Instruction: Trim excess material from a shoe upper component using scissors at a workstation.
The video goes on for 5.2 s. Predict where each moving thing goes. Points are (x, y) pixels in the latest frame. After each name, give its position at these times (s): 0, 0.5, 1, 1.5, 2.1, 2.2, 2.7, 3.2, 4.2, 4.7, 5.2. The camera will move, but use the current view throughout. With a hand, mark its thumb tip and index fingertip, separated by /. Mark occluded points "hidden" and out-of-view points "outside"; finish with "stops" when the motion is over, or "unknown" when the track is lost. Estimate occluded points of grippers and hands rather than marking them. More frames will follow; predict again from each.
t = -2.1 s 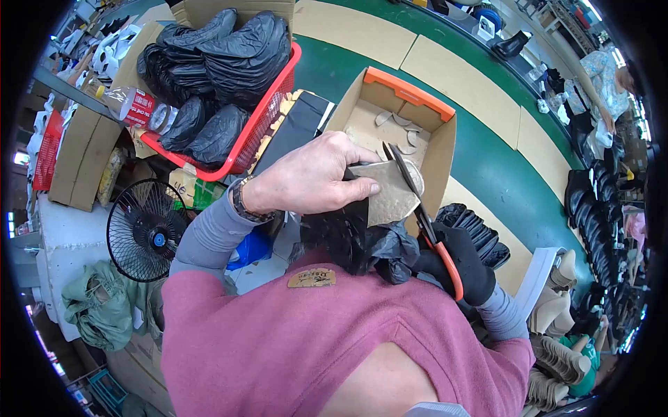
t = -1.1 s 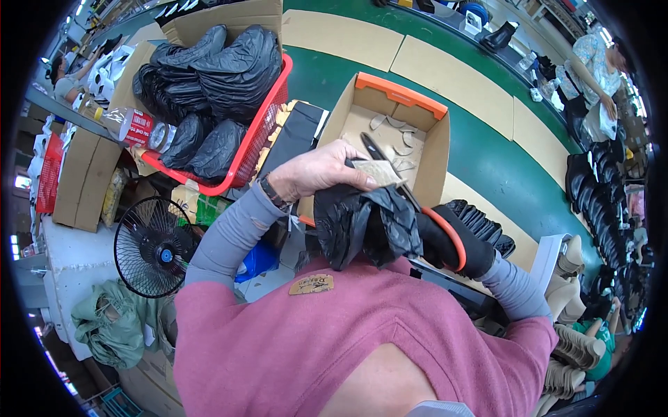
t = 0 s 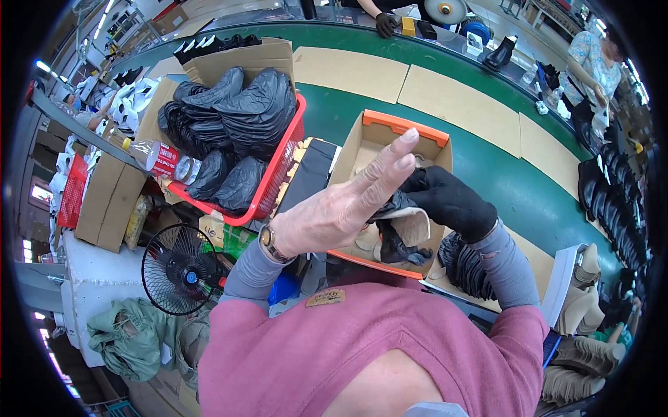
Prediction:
black shoe upper piece with beige insert: (402, 221) (385, 187) (414, 139) (438, 136) (378, 203) (366, 207) (389, 220) (384, 198) (390, 149) (301, 142) (244, 178)
left hand: (369, 213)/(418, 158) (347, 184)/(357, 109) (384, 153)/(374, 134) (354, 178)/(324, 125) (363, 200)/(384, 197) (311, 198)/(364, 169) (359, 178)/(379, 160) (374, 182)/(366, 144) (323, 179)/(320, 149) (312, 185)/(264, 137) (241, 205)/(229, 173)
right hand: (396, 203)/(386, 199) (415, 219)/(413, 208) (402, 200)/(407, 172) (410, 195)/(411, 181) (403, 212)/(387, 177) (401, 214)/(382, 191) (398, 220)/(391, 191) (416, 230)/(412, 169) (409, 162)/(404, 148) (312, 141)/(306, 123) (335, 138)/(332, 116)

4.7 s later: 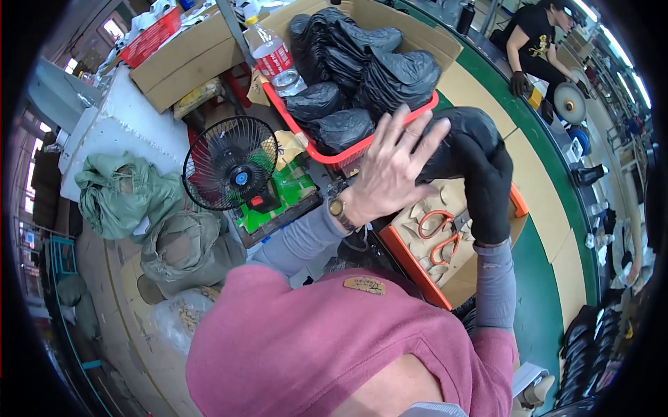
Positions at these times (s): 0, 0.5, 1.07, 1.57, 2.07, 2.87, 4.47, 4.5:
black shoe upper piece with beige insert: (457, 138) (347, 125) (347, 125) stops
black shoe upper piece with beige insert: hidden hidden hidden (481, 356) (485, 342) (539, 312) (497, 233) (496, 233)
left hand: (427, 175)/(432, 109) (327, 146)/(334, 111) (333, 139)/(342, 105) (463, 209)/(499, 187) (474, 235)/(512, 226) (504, 268)/(544, 250) (476, 207)/(509, 201) (476, 209)/(508, 202)
right hand: (463, 143)/(462, 125) (476, 153)/(478, 134) (543, 235)/(548, 223) (501, 363)/(499, 362) (489, 341)/(492, 345) (525, 332)/(537, 319) (506, 256)/(535, 238) (514, 255)/(529, 240)

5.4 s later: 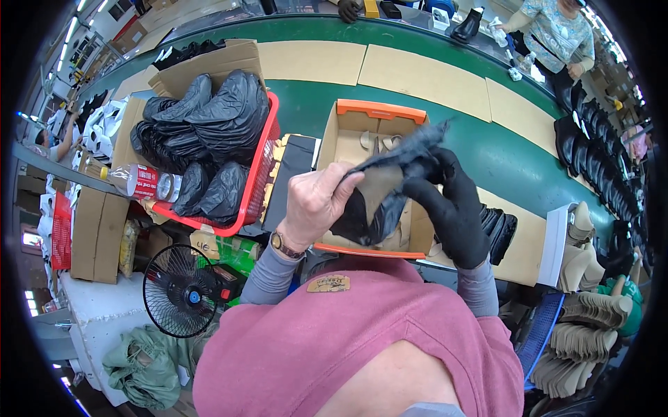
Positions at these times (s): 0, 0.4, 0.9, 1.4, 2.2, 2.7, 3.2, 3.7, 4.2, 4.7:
orange-handled scissors: (377, 148) (377, 148) (377, 148) (377, 148) (377, 148) (377, 148) (375, 187) (374, 185) (427, 191) (409, 211)
black shoe upper piece with beige insert: (384, 188) (394, 201) (392, 220) (380, 192) (355, 179) (343, 166) (341, 168) (341, 175) (340, 163) (335, 176)
left hand: (361, 176)/(351, 170) (377, 219)/(384, 178) (377, 214)/(362, 197) (355, 190)/(350, 179) (343, 169)/(337, 144) (328, 165)/(324, 137) (323, 164)/(320, 143) (327, 170)/(327, 149) (323, 158)/(326, 139) (318, 167)/(320, 149)
right hand: (408, 183)/(416, 161) (402, 178)/(399, 160) (423, 190)/(419, 179) (417, 173)/(410, 149) (407, 181)/(410, 145) (378, 194)/(382, 188) (353, 217)/(363, 211) (370, 205)/(375, 205) (416, 225)/(418, 218) (416, 271)/(426, 228)

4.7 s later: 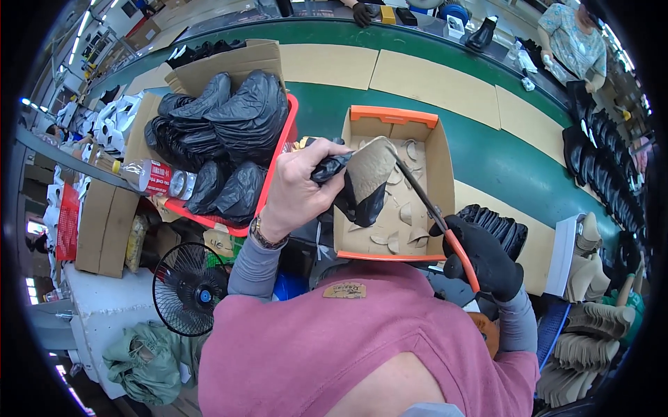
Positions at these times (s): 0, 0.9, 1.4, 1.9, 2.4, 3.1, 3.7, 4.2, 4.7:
orange-handled scissors: (436, 217) (427, 219) (429, 224) (428, 226) (422, 222) (418, 223) (419, 209) (388, 220) (388, 220)
black shoe upper piece with beige insert: (361, 180) (365, 198) (372, 211) (367, 216) (367, 223) (364, 227) (382, 202) (385, 214) (392, 229)
left hand: (343, 171)/(347, 153) (353, 180)/(356, 168) (359, 196)/(365, 182) (360, 196)/(360, 183) (360, 202)/(365, 189) (364, 206)/(365, 195) (381, 189)/(382, 174) (382, 215)/(401, 206) (379, 214)/(403, 211)
right hand: (434, 276)/(444, 234) (418, 264)/(437, 242) (414, 264)/(431, 236) (415, 266)/(432, 245) (415, 274)/(421, 243) (404, 261)/(419, 244) (408, 230)/(398, 221) (398, 199)/(379, 185) (392, 213)/(387, 204)

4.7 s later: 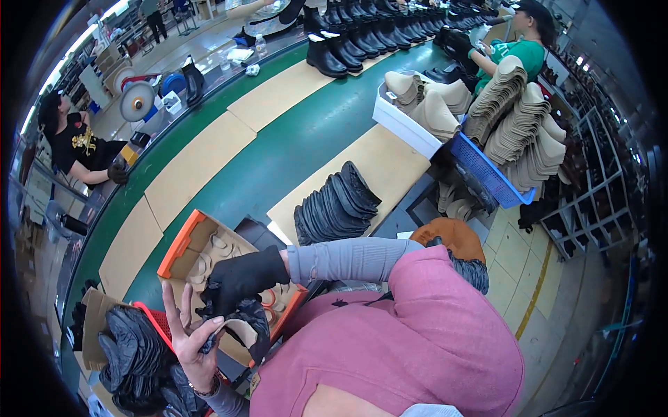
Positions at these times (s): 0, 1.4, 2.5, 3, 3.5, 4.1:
black shoe upper piece with beige insert: (240, 326) (191, 315) (190, 299) (186, 313) (165, 323) (169, 394)
left hand: (223, 329)/(220, 319) (197, 308)/(159, 295) (205, 325)/(178, 296) (202, 326)/(172, 307) (189, 334)/(157, 338) (192, 383)/(152, 386)
right hand: (229, 319)/(223, 316) (226, 304)/(202, 292) (223, 298)/(193, 285) (204, 296)/(175, 250) (179, 295)/(167, 284) (178, 318)/(159, 300)

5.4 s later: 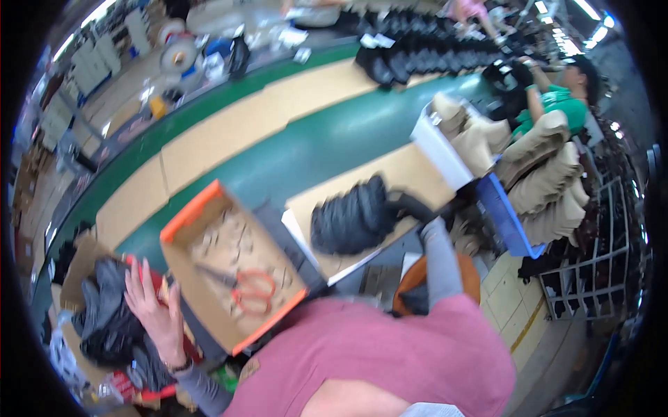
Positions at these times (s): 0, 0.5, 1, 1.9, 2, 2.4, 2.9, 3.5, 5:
orange-handled scissors: (240, 286) (240, 286) (240, 286) (240, 286) (240, 286) (240, 286) (240, 286) hidden (253, 275)
black shoe upper piece with beige insert: (378, 203) (400, 186) (245, 255) (194, 286) (210, 293) (204, 300) (216, 304) (223, 312) (204, 319)
left hand: (173, 284)/(144, 258) (209, 267)/(185, 230) (230, 267)/(216, 237) (187, 298)/(162, 282) (193, 299)/(171, 281) (195, 299)/(171, 290) (200, 290)/(186, 287) (203, 318)/(192, 305) (188, 313)/(178, 300)
right hand: (393, 203)/(390, 201) (402, 202)/(409, 185) (251, 254)/(236, 217) (231, 220)/(214, 185) (209, 261)/(184, 223) (189, 279)/(181, 268) (182, 294)/(172, 272) (208, 275)/(196, 266) (264, 281)/(259, 276)

